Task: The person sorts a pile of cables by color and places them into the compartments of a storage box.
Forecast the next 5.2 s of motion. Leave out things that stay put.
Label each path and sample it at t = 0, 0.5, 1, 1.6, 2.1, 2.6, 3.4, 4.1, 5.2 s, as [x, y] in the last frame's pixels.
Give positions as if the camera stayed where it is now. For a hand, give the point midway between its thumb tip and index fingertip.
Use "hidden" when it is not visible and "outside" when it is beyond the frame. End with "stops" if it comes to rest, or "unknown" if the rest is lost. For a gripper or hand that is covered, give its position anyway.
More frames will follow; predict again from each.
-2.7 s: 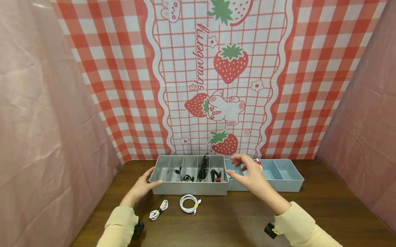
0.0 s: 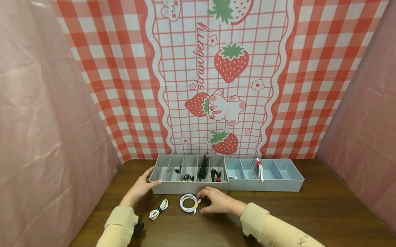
coiled white cable with yellow tie: [190, 204] [190, 204] [194, 208] [196, 208] [198, 210] [201, 212] [207, 206] [213, 199] [230, 180]
right hand: [203, 203] [204, 206] [209, 209] [209, 209] [208, 208] [209, 206] [214, 200] [221, 192] [239, 176]

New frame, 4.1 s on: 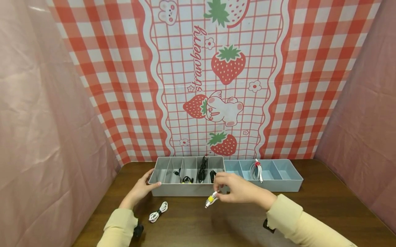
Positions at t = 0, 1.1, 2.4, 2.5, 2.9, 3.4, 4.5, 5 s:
coiled white cable with yellow tie: [212, 200] [228, 180] [255, 164] [257, 163] [264, 160] [270, 160] [272, 168] [273, 172]
right hand: [220, 193] [238, 177] [264, 163] [266, 161] [274, 159] [279, 159] [281, 166] [282, 170]

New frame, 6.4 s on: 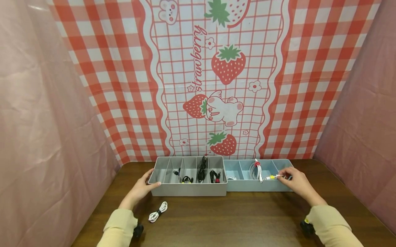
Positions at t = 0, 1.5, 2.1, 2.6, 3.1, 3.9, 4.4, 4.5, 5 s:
right hand: [281, 176] [279, 169] [272, 164] [266, 160] [260, 157] [245, 156] [235, 157] [232, 158] [219, 163]

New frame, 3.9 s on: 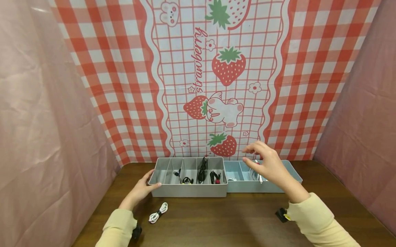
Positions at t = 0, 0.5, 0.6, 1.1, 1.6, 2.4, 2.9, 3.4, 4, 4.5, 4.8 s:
right hand: [246, 157] [235, 158] [233, 158] [220, 163] [206, 170] [184, 182] [178, 193] [171, 202] [167, 209] [168, 209] [170, 213]

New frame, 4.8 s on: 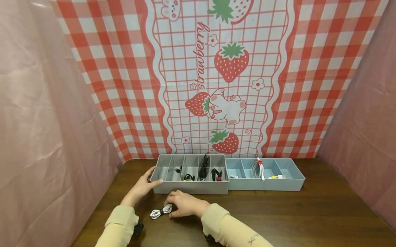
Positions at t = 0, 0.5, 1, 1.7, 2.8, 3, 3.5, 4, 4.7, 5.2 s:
bundled white cable with black tie: [161, 212] [165, 214] [170, 215] [180, 206] [189, 192] [191, 190] [198, 183] [205, 175] [219, 166] [228, 160]
right hand: [171, 210] [177, 211] [179, 209] [186, 200] [194, 187] [196, 184] [202, 178] [210, 171] [224, 163] [235, 157]

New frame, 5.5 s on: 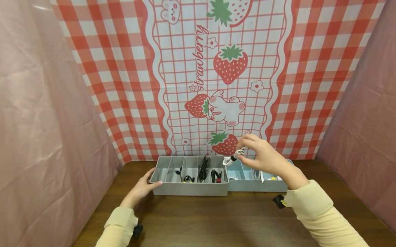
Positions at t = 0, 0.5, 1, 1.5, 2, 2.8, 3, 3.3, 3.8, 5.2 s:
bundled white cable with black tie: [233, 158] [245, 152] [257, 149] [269, 147] [279, 145] [291, 149] [294, 151] [296, 155] [298, 162] [295, 178]
right hand: [240, 155] [253, 150] [266, 147] [278, 145] [288, 145] [300, 149] [302, 151] [304, 154] [305, 161] [301, 175]

